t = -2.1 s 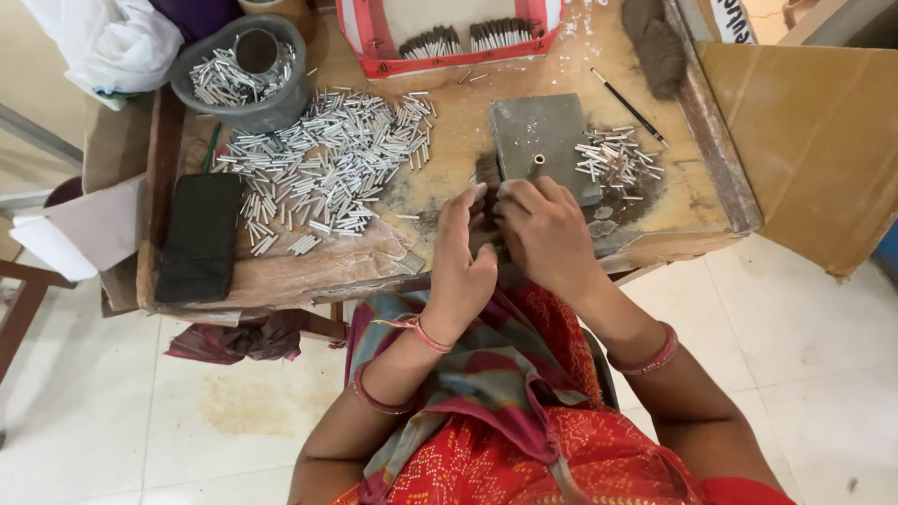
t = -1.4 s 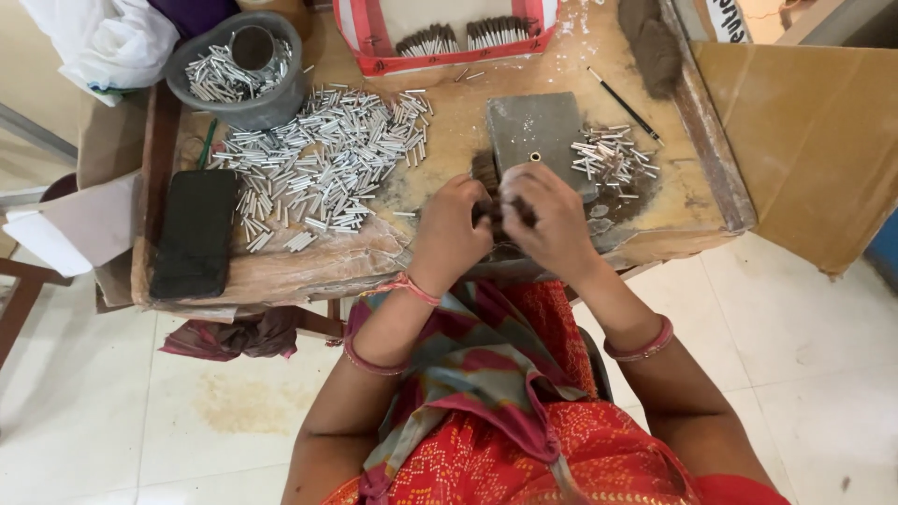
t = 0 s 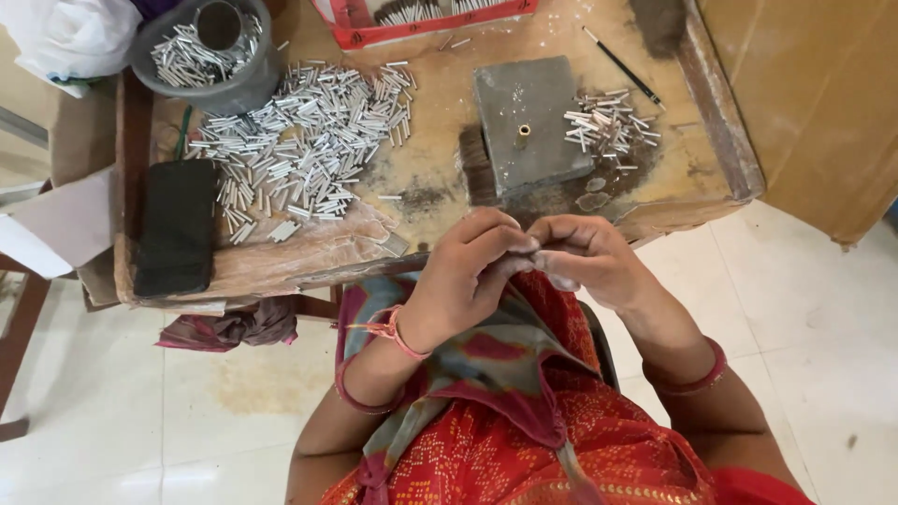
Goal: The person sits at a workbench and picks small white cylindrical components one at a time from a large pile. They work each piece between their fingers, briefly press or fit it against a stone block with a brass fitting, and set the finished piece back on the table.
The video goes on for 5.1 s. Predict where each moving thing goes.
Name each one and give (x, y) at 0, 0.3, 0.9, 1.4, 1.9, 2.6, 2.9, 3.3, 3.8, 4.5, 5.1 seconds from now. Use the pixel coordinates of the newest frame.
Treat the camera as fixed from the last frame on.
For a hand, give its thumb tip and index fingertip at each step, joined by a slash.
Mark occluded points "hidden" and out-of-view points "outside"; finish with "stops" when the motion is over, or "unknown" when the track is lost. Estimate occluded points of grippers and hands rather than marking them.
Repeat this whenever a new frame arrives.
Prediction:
small white tube: (389, 196) (389, 196) (389, 196) (389, 196) (389, 196) hidden hidden hidden (513, 257) (518, 257) (519, 264)
left hand: (523, 263)/(529, 245) (513, 247)/(510, 238) (496, 288)/(511, 275) (436, 224)/(430, 217) (476, 244)/(475, 236) (457, 228)/(468, 209) (493, 253)/(495, 239) (501, 274)/(501, 259) (506, 262)/(493, 258) (511, 265)/(496, 260) (515, 269)/(504, 263)
right hand: (545, 254)/(535, 250) (527, 287)/(523, 265) (531, 275)/(534, 267) (484, 206)/(483, 193) (485, 245)/(486, 236) (500, 227)/(501, 218) (528, 237)/(517, 235) (532, 275)/(516, 255) (539, 260)/(537, 256) stops

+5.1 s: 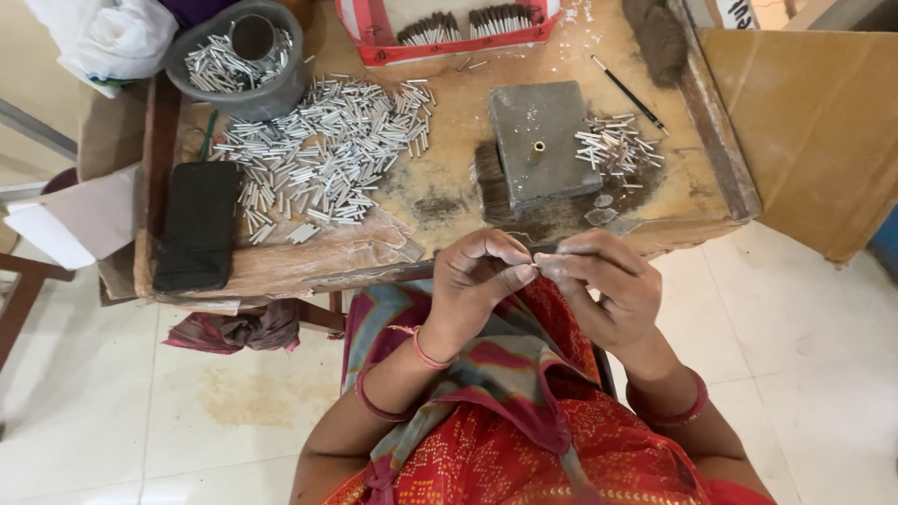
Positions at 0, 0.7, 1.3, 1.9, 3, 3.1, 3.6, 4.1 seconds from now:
small white tube: (535, 265) (533, 270) (539, 289) (541, 301) (542, 310) (544, 311) (550, 311) (552, 325)
left hand: (529, 271)/(520, 265) (525, 271)/(515, 265) (533, 282)/(527, 290) (540, 299)/(524, 296) (543, 309)/(525, 310) (542, 310)/(527, 312) (548, 311)/(531, 314) (551, 331)/(533, 326)
right hand: (551, 265)/(548, 255) (546, 268)/(554, 265) (547, 291)/(555, 287) (550, 303)/(558, 298) (549, 313)/(554, 305) (551, 314)/(556, 306) (555, 318)/(562, 311) (560, 328)/(561, 319)

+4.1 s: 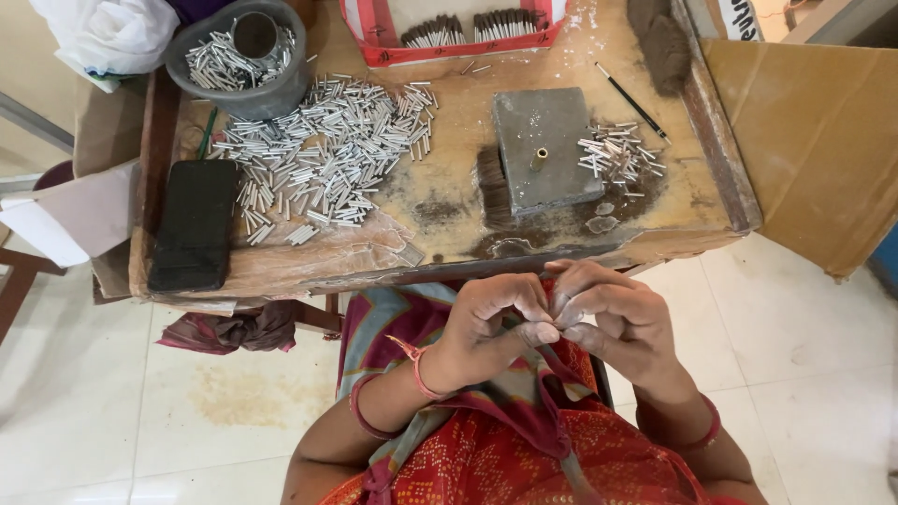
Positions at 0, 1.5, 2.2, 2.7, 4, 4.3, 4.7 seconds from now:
left hand: (555, 335)/(537, 329) (428, 181)/(420, 196) (502, 242)/(503, 209) (503, 190)/(501, 184) (491, 208)/(491, 190) (530, 248)/(535, 227) (520, 233)/(510, 230)
right hand: (564, 333)/(566, 324) (531, 248)/(524, 239) (548, 236)/(542, 229) (601, 165)/(603, 166) (520, 197)/(517, 190) (544, 239)/(537, 238) (522, 269)/(524, 254)

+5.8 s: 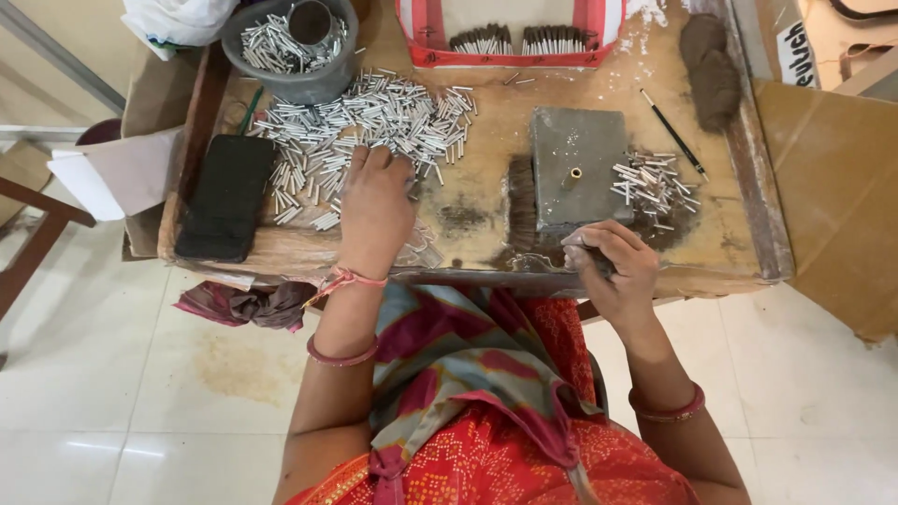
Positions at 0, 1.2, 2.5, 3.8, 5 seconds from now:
small white tube: hidden (561, 244) (585, 290) (590, 294) (589, 297)
left hand: (409, 191)/(408, 174) (552, 248)/(554, 238) (572, 297)/(586, 280) (581, 297)/(574, 292) (578, 296)/(568, 297)
right hand: (573, 244)/(572, 237) (588, 261)/(581, 257) (603, 292)/(597, 280) (602, 300)/(604, 291) (595, 297)/(602, 288)

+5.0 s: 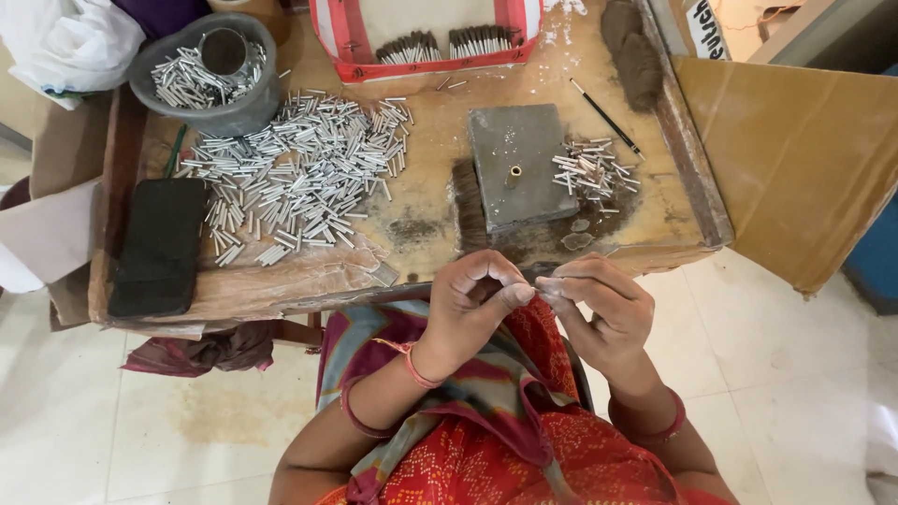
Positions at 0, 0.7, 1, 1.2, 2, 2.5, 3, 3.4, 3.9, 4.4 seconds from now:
left hand: (528, 291)/(518, 293) (526, 294)/(522, 299) (534, 297)/(521, 300) (529, 292)/(517, 294) (474, 182)/(473, 161) (460, 146)/(475, 137) (453, 173)/(450, 166) (458, 219)/(458, 203) (468, 237)/(471, 196) (491, 260)/(482, 255)
right hand: (543, 289)/(547, 280) (544, 298)/(554, 290) (541, 301)/(548, 298) (543, 288)/(548, 284) (572, 183)/(578, 173) (477, 226)/(472, 212) (474, 216)/(468, 208) (475, 214)/(473, 206) (509, 227)/(506, 227) (497, 270)/(509, 245)

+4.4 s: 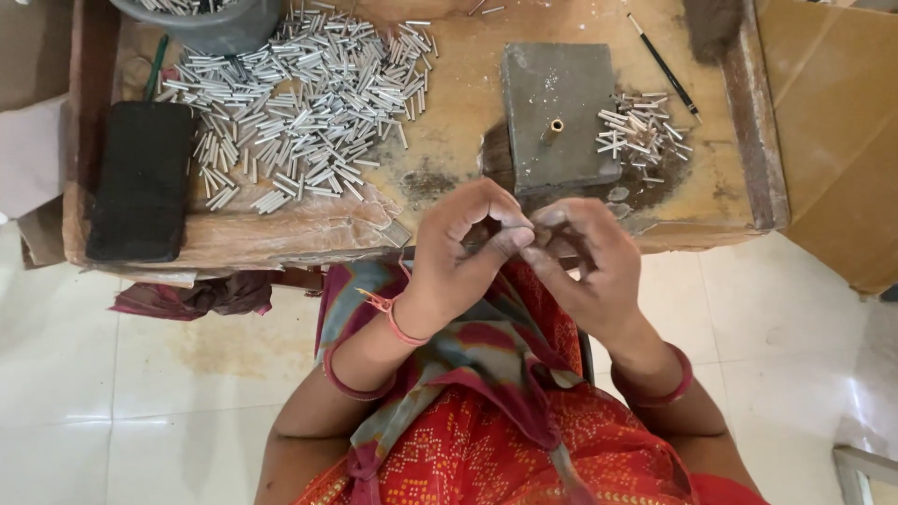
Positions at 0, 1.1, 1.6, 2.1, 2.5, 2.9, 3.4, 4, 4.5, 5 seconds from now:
small white tube: hidden hidden (562, 242) (566, 258) (561, 259) (561, 261) (561, 264) (569, 326) (579, 383) (559, 401)
left hand: (526, 234)/(516, 228) (488, 209)/(503, 190) (547, 248)/(564, 232) (555, 277)/(567, 265) (549, 262)/(542, 257) (550, 264)/(540, 258) (546, 268)/(539, 262) (555, 319)/(547, 320) (561, 380)/(549, 379) (549, 400)/(532, 400)
right hand: (530, 245)/(547, 218) (540, 223)/(551, 215) (578, 234)/(568, 233) (577, 279)/(576, 264) (586, 264)/(585, 258) (577, 260)/(572, 261) (563, 276)/(578, 237) (580, 329)/(586, 321) (587, 384)/(606, 381) (574, 396)/(584, 402)

